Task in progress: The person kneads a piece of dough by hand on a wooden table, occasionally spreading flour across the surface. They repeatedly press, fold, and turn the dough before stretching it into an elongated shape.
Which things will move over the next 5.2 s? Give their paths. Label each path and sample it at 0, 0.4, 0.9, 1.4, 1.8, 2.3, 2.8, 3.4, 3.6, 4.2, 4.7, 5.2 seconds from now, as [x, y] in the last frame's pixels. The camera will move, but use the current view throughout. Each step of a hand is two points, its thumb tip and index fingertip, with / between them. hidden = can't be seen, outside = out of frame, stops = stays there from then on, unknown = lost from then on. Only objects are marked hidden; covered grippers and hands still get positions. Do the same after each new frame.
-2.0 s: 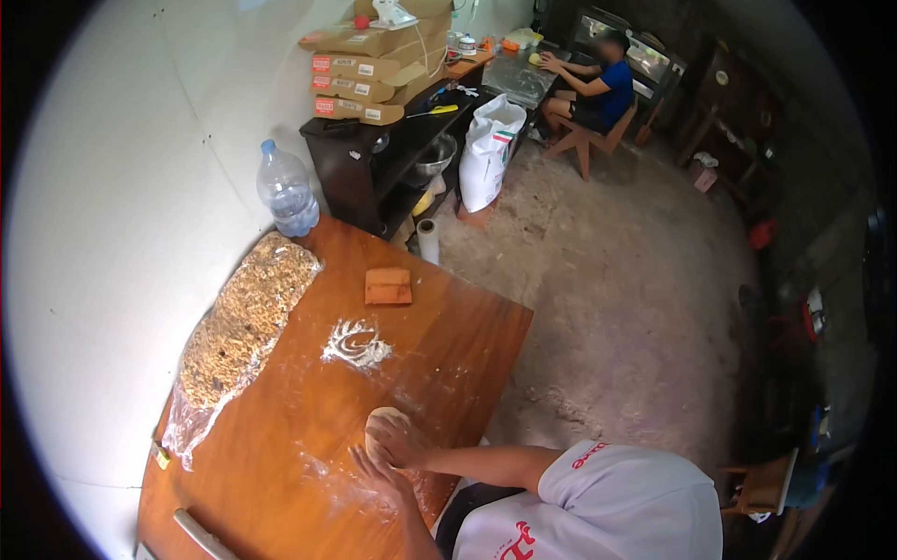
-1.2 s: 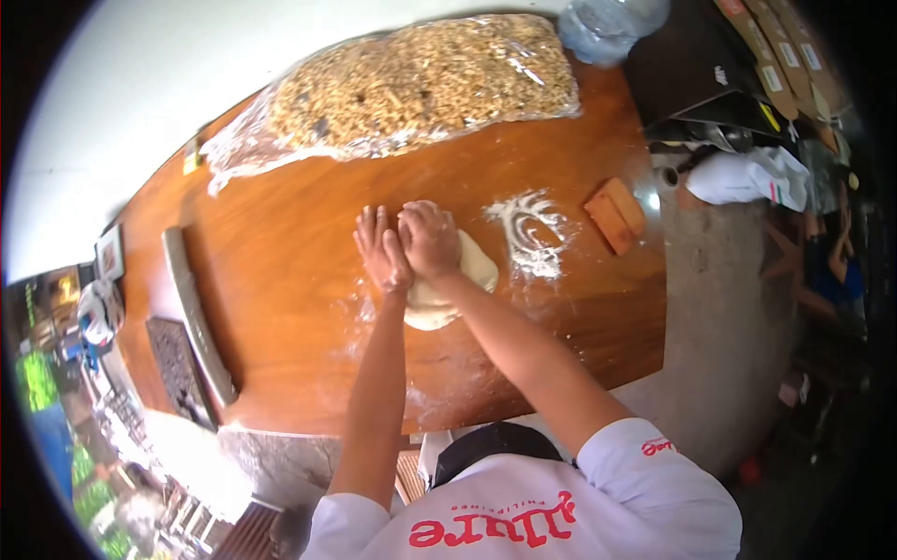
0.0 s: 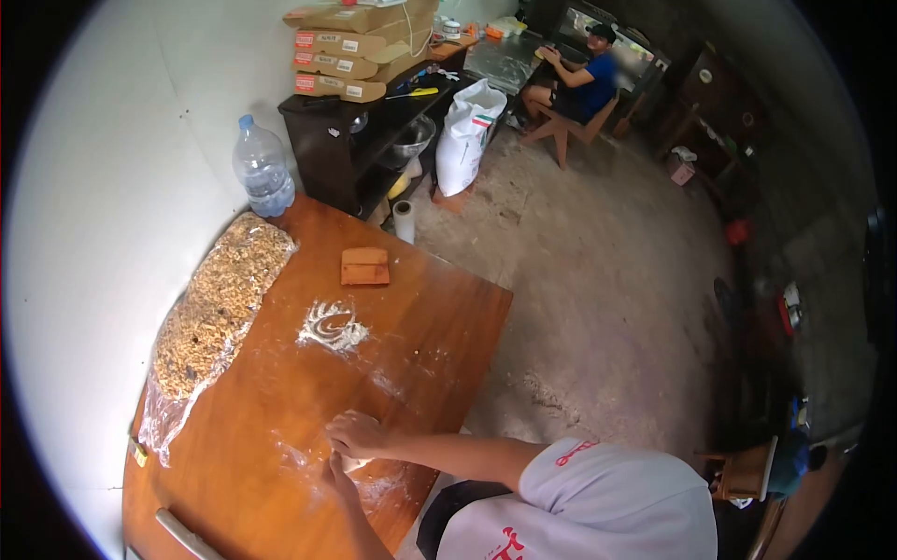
pale dough ball: [355, 451] [361, 438] [315, 409] [363, 414] [382, 437] [338, 406] [304, 387] [348, 417] [351, 425] [334, 403] [330, 401] [359, 421]
left hand: [330, 456]/[337, 453] [330, 430]/[317, 420] [278, 410]/[274, 402] [320, 450]/[317, 443] [372, 436]/[359, 425] [300, 403]/[285, 396] [288, 400]/[284, 394] [321, 410]/[314, 402] [339, 429]/[333, 420] [298, 396]/[284, 391] [299, 406]/[295, 397] [376, 454]/[351, 443]
right hand: [337, 445]/[333, 437] [344, 442]/[329, 428] [266, 385]/[263, 377] [331, 432]/[329, 425] [367, 438]/[360, 427] [300, 389]/[292, 375] [258, 343]/[254, 350] [367, 458]/[354, 445] [348, 417]/[342, 405] [303, 402]/[300, 385] [301, 404]/[294, 394] [358, 412]/[345, 401]

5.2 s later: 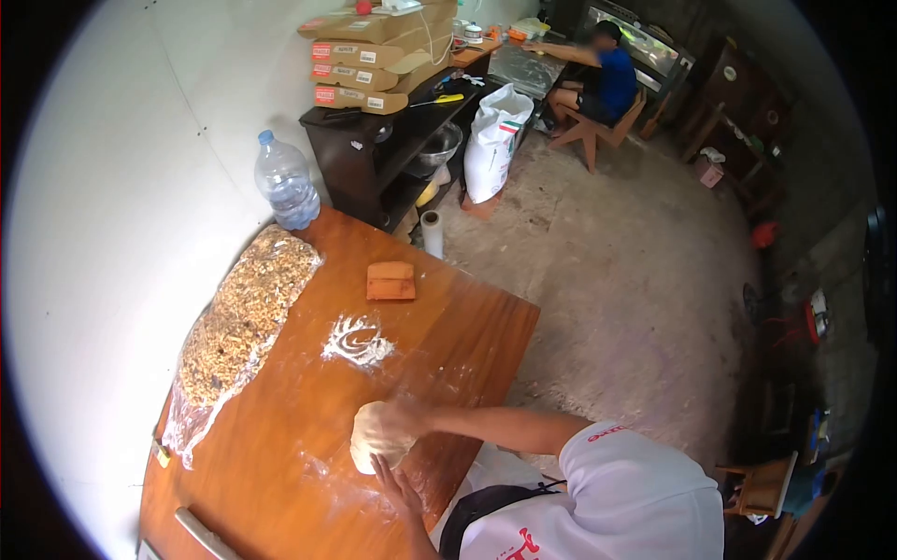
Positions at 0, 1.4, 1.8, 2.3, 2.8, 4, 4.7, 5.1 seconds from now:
pale dough ball: [380, 437] [395, 523] [407, 527] [359, 491] [353, 421] [349, 467] outside outside
left hand: [395, 469]/[372, 458] [398, 522]/[389, 495] unknown
right hand: [380, 429]/[367, 417] [360, 525]/[357, 512] [378, 533]/[362, 510] [387, 450]/[379, 441] [423, 392]/[421, 388] [388, 351]/[381, 349] [319, 401]/[308, 395] [370, 424]/[356, 404]

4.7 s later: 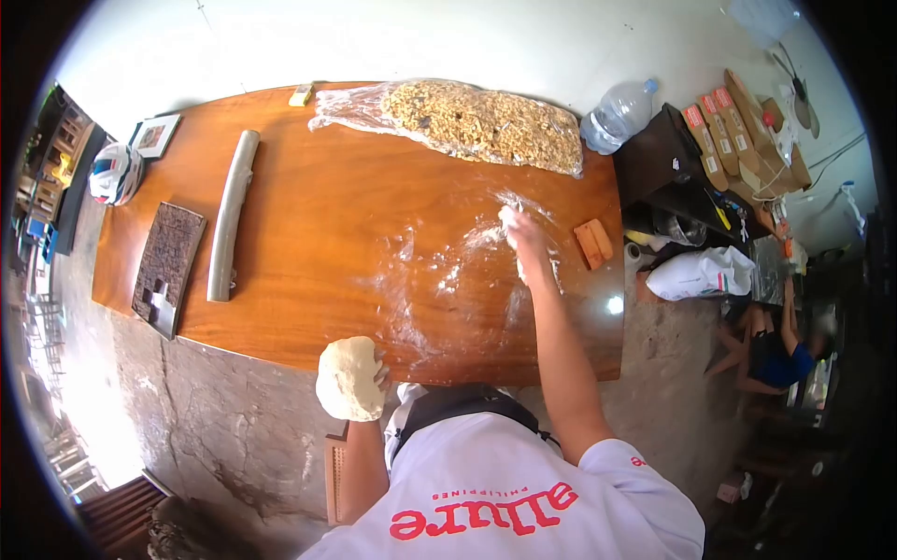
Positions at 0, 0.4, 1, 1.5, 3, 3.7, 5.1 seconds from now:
pale dough ball: [350, 379] [344, 386] [376, 376] [375, 368] [481, 291] [451, 282] [491, 254]
left hand: [337, 357]/[361, 347] [327, 369]/[354, 359] [362, 362]/[384, 352] [374, 353]/[386, 345] [496, 308]/[465, 276] [407, 319]/[401, 305] [477, 268]/[470, 247]
right hand: [503, 228]/[499, 215] [482, 282]/[491, 261] [445, 322]/[433, 295] [481, 283]/[492, 261] [508, 272]/[485, 267] [446, 289]/[457, 270] [477, 255]/[480, 247]

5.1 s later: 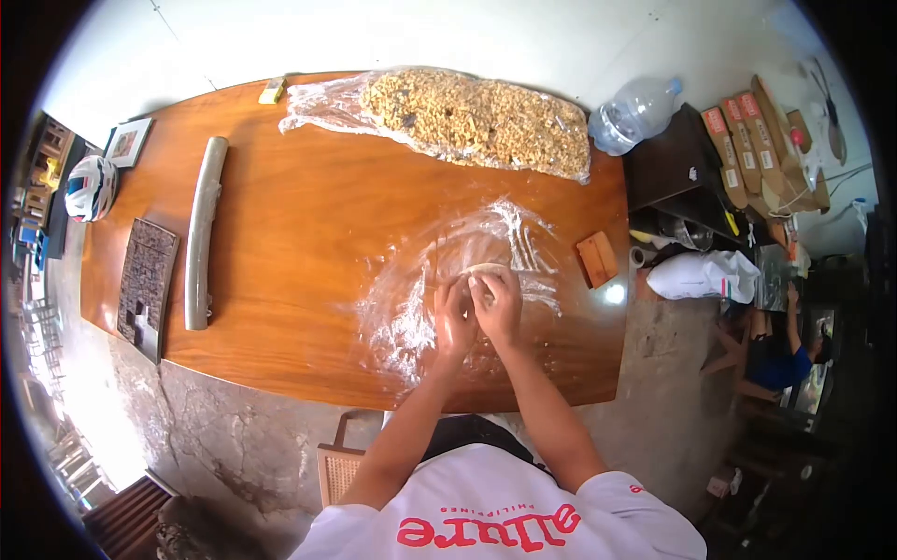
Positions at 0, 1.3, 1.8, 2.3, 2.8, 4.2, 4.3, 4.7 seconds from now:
pale dough ball: [482, 287] [463, 328] [464, 342] [472, 284] [470, 319] [465, 294] [463, 307] [453, 331]
left hand: [467, 301]/[459, 277] [457, 301]/[449, 301] [453, 328]/[447, 307] [451, 252]/[446, 239] [432, 294]/[428, 287] [427, 274]/[429, 266] [432, 269]/[432, 260] [446, 313]/[444, 303]
right hand: [467, 289]/[471, 279] [472, 306]/[471, 304] [455, 321]/[458, 299] [474, 232]/[477, 212] [445, 325]/[446, 312] [470, 270]/[474, 253] [452, 304]/[456, 282] [459, 317]/[464, 298]

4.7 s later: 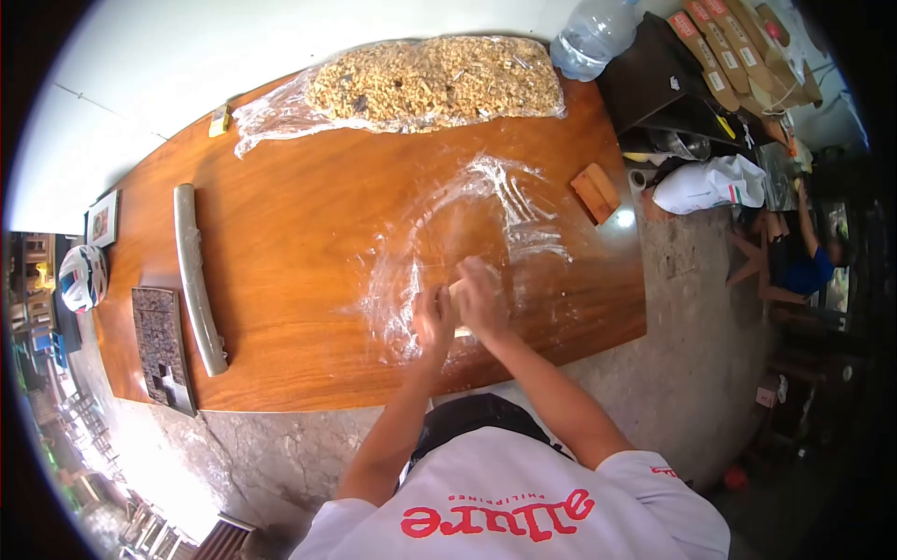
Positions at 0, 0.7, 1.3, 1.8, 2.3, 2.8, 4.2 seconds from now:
pale dough ball: [461, 307] [457, 228] [465, 268] [457, 299] [449, 253] [468, 269] [464, 235]
left hand: [449, 290]/[445, 281] [430, 218]/[421, 203] [445, 221]/[442, 225] [457, 292]/[453, 273] [451, 237]/[444, 212] [448, 284]/[435, 277] [450, 219]/[435, 199]
right hand: [464, 291]/[463, 271] [427, 174]/[420, 167] [450, 294]/[444, 271] [457, 289]/[460, 270] [453, 235]/[453, 214] [468, 223]/[466, 208] [442, 179]/[445, 164]

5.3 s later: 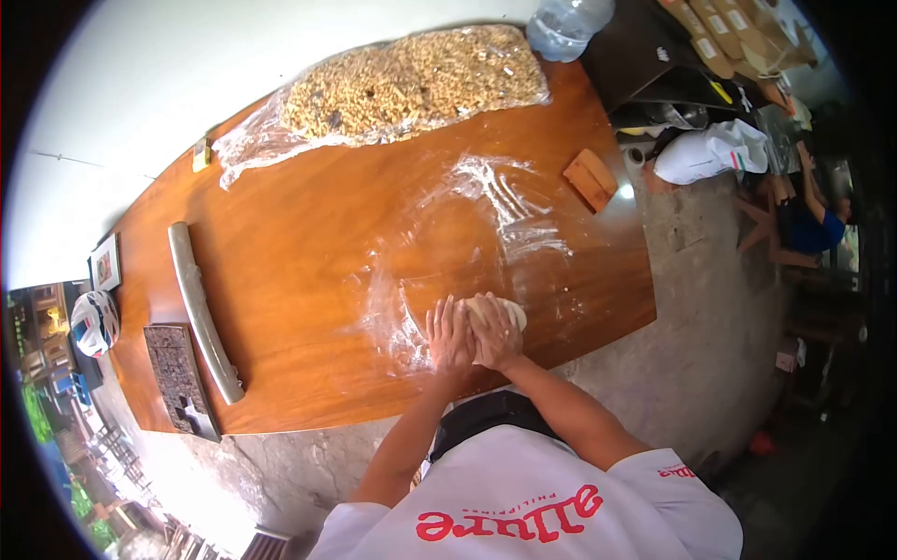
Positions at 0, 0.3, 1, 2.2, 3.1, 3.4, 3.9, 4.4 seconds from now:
pale dough ball: [484, 325] [464, 265] [465, 277] [456, 249] [479, 322] [458, 325] [448, 249] [456, 291]
left hand: [468, 321]/[459, 296] [431, 230]/[421, 209] [428, 266]/[423, 261] [435, 204]/[421, 187] [463, 305]/[464, 288] [455, 324]/[451, 301] [420, 235]/[409, 220] [425, 265]/[423, 263]
right hand: [470, 326]/[468, 301] [452, 232]/[447, 205] [463, 293]/[462, 262] [457, 200]/[455, 183] [492, 296]/[491, 278] [457, 318]/[455, 293] [425, 186]/[422, 167] [449, 295]/[449, 270]

